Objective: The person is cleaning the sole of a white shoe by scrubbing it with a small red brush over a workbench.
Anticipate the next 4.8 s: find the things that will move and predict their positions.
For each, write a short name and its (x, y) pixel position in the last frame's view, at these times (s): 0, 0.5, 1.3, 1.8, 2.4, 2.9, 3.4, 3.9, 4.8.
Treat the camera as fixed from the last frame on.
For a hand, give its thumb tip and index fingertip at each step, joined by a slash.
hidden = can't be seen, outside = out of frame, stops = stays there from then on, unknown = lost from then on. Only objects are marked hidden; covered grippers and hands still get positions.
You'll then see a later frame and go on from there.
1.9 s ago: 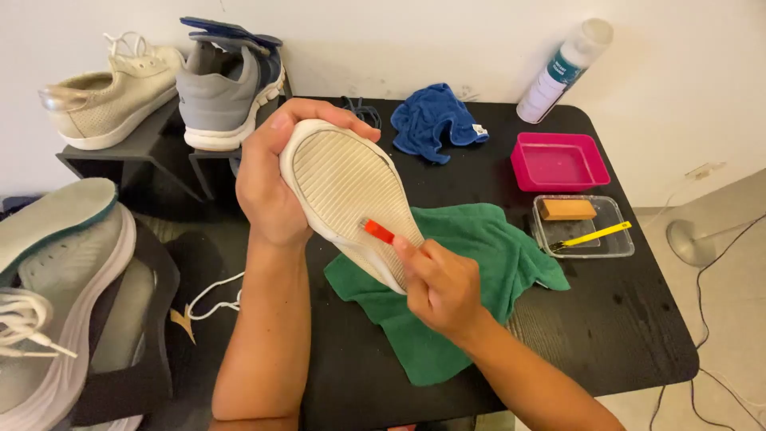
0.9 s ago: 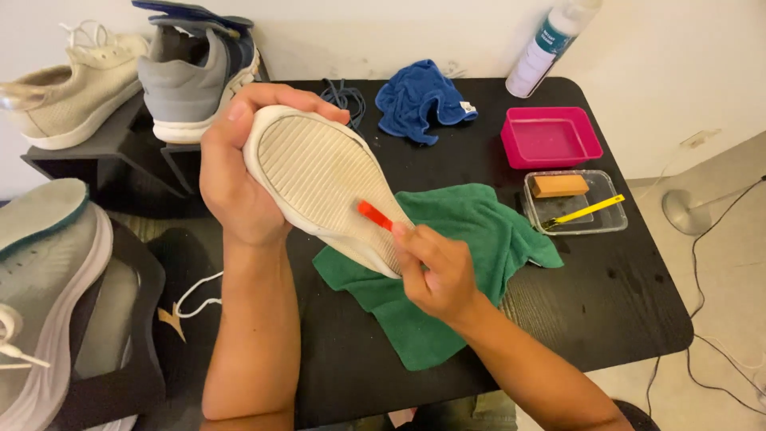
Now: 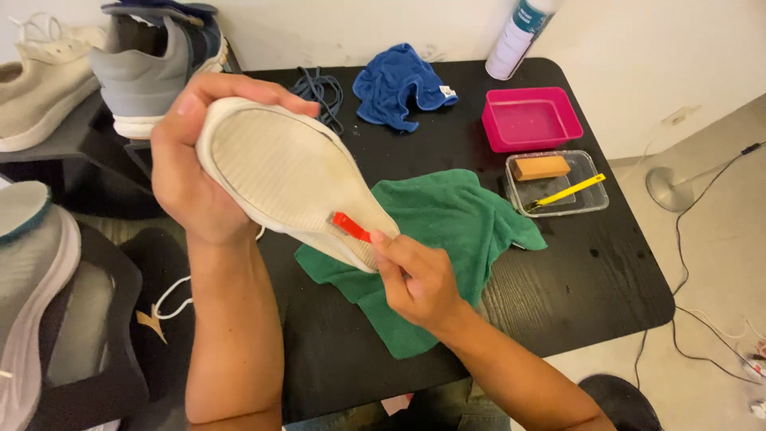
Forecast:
white shoe with ribbed sole: (297, 180) (291, 176) (273, 172) (273, 168) (288, 173) (285, 172) (287, 183) (313, 200) (319, 207)
small red brush: (357, 230) (381, 246) (411, 251) (398, 257) (402, 226) (389, 216) (361, 175) (364, 151) (339, 183)
left hand: (193, 106)/(272, 104) (183, 97)/(264, 93) (167, 105)/(234, 94) (161, 104)/(231, 91) (179, 106)/(251, 102) (170, 98)/(246, 93) (182, 100)/(262, 97) (223, 125)/(308, 117) (218, 130)/(310, 121)
right hand: (384, 252)/(374, 235) (398, 262)/(394, 258) (411, 256)/(450, 281) (396, 262)/(429, 292) (406, 233)/(445, 262) (391, 225)/(427, 252) (364, 185)/(400, 218) (369, 164)/(412, 204) (346, 200)/(401, 239)

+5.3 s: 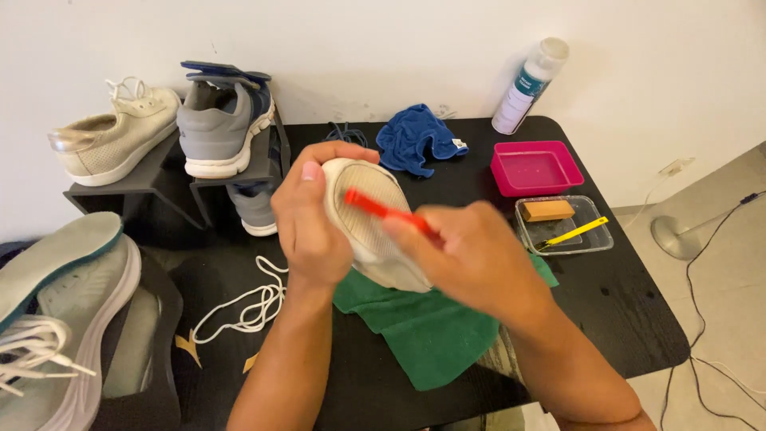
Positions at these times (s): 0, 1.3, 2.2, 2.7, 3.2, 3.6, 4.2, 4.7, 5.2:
white shoe with ribbed sole: (375, 225) (371, 219) (357, 199) (298, 232) (270, 247) (266, 249) (301, 233) (363, 206) (371, 211)
small red brush: (384, 212) (383, 204) (413, 265) (559, 222) (552, 235) (543, 235) (560, 227) (574, 233) (415, 202)
left hand: (308, 167)/(366, 160) (310, 165)/(366, 158) (287, 155)/(325, 137) unknown
right hand: (387, 225)/(437, 268) (387, 217)/(432, 255) (413, 275)/(463, 295) (561, 231)/(558, 234) (558, 242)/(558, 234) (550, 243)/(550, 235) (571, 239)/(567, 236) (578, 243)/(565, 236) (442, 208)/(425, 200)

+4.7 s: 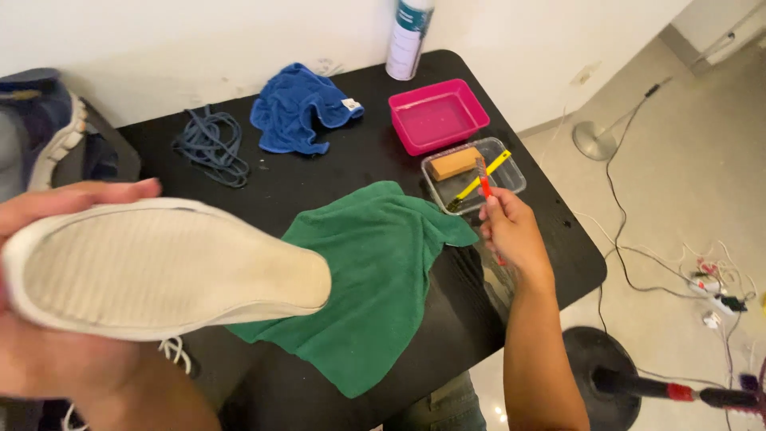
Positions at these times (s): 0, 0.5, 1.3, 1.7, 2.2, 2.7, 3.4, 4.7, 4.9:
white shoe with ribbed sole: (165, 267) (147, 291) (144, 303) (146, 314) (155, 327) (149, 308) (125, 316) (104, 321) (88, 315)
small red brush: (486, 188) (250, 234) (203, 213) (187, 282) (184, 299) (171, 276) (120, 280) (119, 277) (162, 292)
left hand: (14, 318)/(82, 220) outside/(44, 186) outside/(85, 221) outside/(85, 233) outside/(91, 239) outside/(72, 221) outside/(65, 222) outside/(55, 221) outside/(48, 218)
right hand: (490, 199)/(478, 193) (284, 237)/(266, 226) (202, 231)/(239, 256) (168, 281)/(230, 290) (159, 304)/(229, 307) (167, 280)/(228, 297) (167, 308)/(161, 309) (165, 310)/(146, 295) (201, 317)/(180, 307)

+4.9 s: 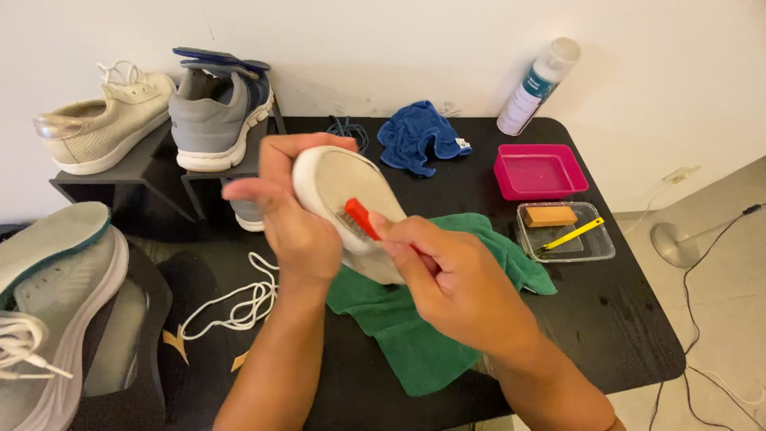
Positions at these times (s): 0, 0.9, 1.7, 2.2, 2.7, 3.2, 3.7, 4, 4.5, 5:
white shoe with ribbed sole: (348, 212) (359, 218) (366, 225) (367, 229) (374, 230) (367, 232) (369, 234) (379, 238) (371, 241) (378, 217)
small red brush: (365, 220) (365, 197) (365, 202) (374, 192) (373, 194) (366, 189) (373, 183) (374, 179) (360, 178) (411, 208)
left hand: (229, 192)/(330, 147) (254, 185)/(349, 151) (263, 196)/(359, 158) (271, 199)/(362, 164) (273, 193)/(362, 166) (260, 184)/(355, 167) (259, 173)/(358, 158) (301, 167)/(346, 173) (295, 155)/(335, 168) (321, 148)/(365, 130)
right hand: (388, 245)/(369, 236) (386, 224)/(374, 221) (385, 230)/(374, 210) (389, 221)/(383, 206) (391, 212)/(381, 203) (395, 206)/(378, 195) (424, 196)/(388, 184) (410, 187)/(390, 177) (402, 186)/(375, 178) (425, 219)/(413, 213)

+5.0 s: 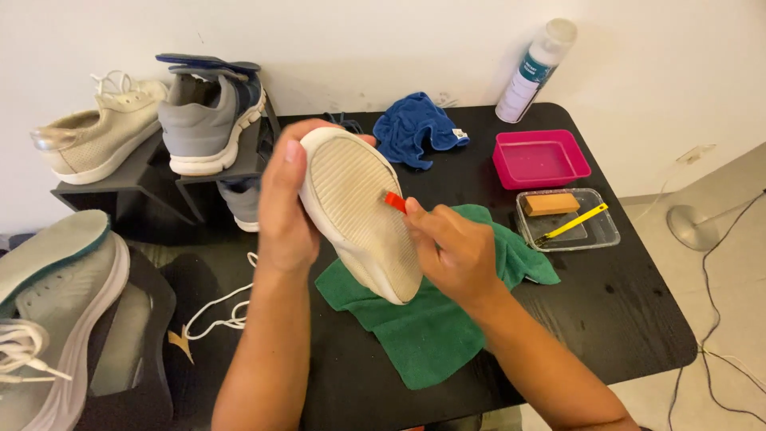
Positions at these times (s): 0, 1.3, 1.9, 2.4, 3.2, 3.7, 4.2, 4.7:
white shoe with ribbed sole: (359, 215) (362, 230) (357, 222) (348, 216) (344, 208) (350, 208) (347, 209) (350, 220)
small red brush: (399, 204) (370, 181) (372, 197) (354, 202) (341, 193) (352, 198) (349, 192) (350, 166)
left hand: (295, 149)/(343, 129) (297, 153)/(377, 148) (291, 152)/(366, 140) (274, 149)/(354, 134) (270, 153)/(339, 135) (280, 155)/(343, 141) (277, 148)/(340, 139) (291, 149)/(354, 141)
right hand: (413, 214)/(401, 209) (390, 198)/(377, 194) (386, 217)/(379, 222) (369, 223)/(364, 232) (362, 221)/(351, 213) (375, 230)/(361, 210) (366, 216)/(366, 222) (370, 194)/(358, 194)

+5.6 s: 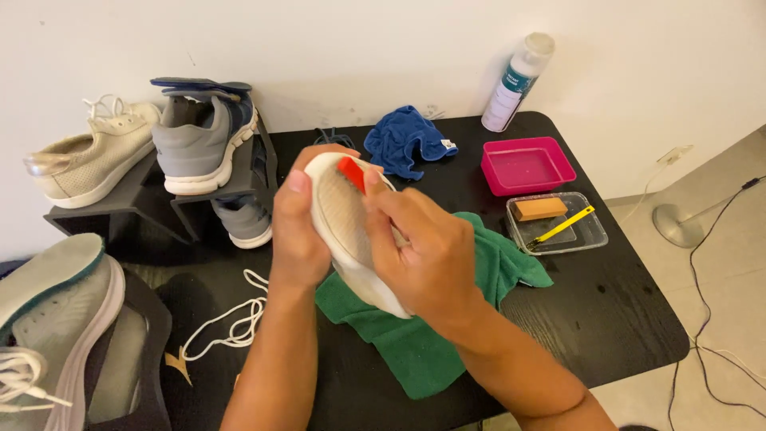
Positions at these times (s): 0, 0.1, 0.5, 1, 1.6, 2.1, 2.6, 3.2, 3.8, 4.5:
white shoe with ribbed sole: (349, 235) (349, 231) (346, 233) (339, 221) (327, 244) (350, 244) (278, 212) (240, 215) (344, 220) (349, 227)
small red brush: (356, 176) (350, 172) (343, 170) (344, 173) (358, 206) (375, 210) (293, 179) (252, 186) (368, 193) (386, 199)
left hand: (292, 170)/(364, 152) (290, 169)/(357, 149) (285, 170)/(357, 153) (269, 174)/(338, 147) (262, 210)/(334, 168) (308, 202)/(350, 169) (212, 170)/(269, 143) (150, 184)/(226, 153) (296, 173)/(337, 156) (297, 176)/(334, 157)
right hand: (371, 200)/(363, 207) (367, 198)/(362, 204) (365, 195)/(356, 199) (368, 194)/(354, 194) (376, 225)/(370, 202) (385, 228)/(383, 210) (314, 204)/(307, 180) (279, 204)/(272, 192) (378, 211)/(376, 190) (385, 215)/(394, 217)

